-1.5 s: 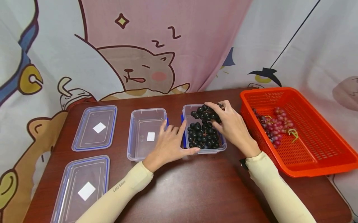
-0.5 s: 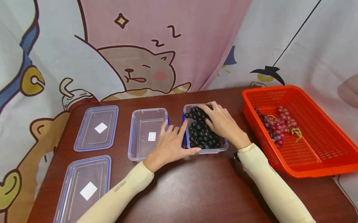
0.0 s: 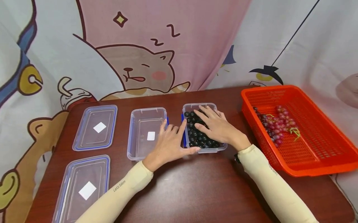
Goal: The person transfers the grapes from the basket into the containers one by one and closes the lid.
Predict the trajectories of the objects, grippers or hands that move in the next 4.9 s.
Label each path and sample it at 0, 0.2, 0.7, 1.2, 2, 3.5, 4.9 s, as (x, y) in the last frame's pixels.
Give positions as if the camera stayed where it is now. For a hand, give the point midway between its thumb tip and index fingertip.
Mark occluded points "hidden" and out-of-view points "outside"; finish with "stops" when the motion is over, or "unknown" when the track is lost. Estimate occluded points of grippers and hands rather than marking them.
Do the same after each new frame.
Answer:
right hand: (199, 118) (197, 120) (193, 120) (192, 117) (190, 119) (217, 122) (263, 116)

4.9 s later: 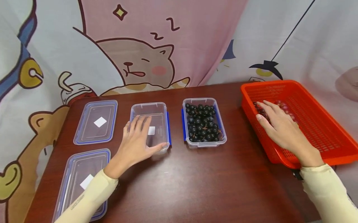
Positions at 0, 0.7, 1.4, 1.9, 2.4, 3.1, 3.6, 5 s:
bunch of dark purple grapes: (260, 110) (260, 110) (263, 119) (262, 118) (264, 121) (272, 119) (274, 117) (221, 112)
left hand: (161, 130) (154, 131) (148, 132) (145, 135) stops
right hand: (262, 110) (269, 120) (269, 128) (268, 128) (269, 131) (278, 120) (283, 116) (254, 102)

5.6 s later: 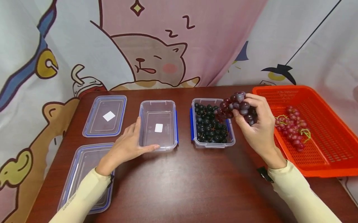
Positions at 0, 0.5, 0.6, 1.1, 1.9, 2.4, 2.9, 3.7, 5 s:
bunch of dark purple grapes: (237, 109) (211, 110) (207, 111) (187, 112) (167, 127) (158, 132) (153, 133) (151, 136) (155, 135)
right hand: (242, 105) (216, 108) (212, 108) (191, 107) (168, 125) (158, 129) (160, 129) (160, 136) (171, 130)

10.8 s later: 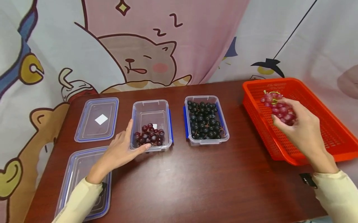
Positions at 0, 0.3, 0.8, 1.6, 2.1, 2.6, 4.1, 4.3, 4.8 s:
bunch of red grapes: (280, 109) (269, 107) (249, 109) (212, 106) (192, 107) (176, 108) (151, 115) (149, 118) (146, 124)
right hand: (282, 110) (272, 109) (251, 112) (214, 108) (194, 109) (178, 109) (153, 116) (151, 118) (150, 123)

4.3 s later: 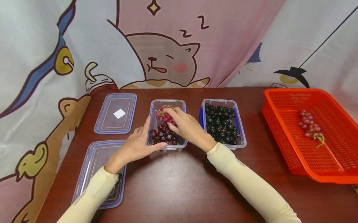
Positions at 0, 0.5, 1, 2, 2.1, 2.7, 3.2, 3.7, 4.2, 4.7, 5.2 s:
bunch of red grapes: (167, 117) (162, 122) (165, 122) (172, 124) stops
right hand: (169, 117) (167, 121) (170, 126) (193, 125) (197, 123) (211, 118) (232, 105) (246, 97) (263, 90) (277, 85) (289, 85)

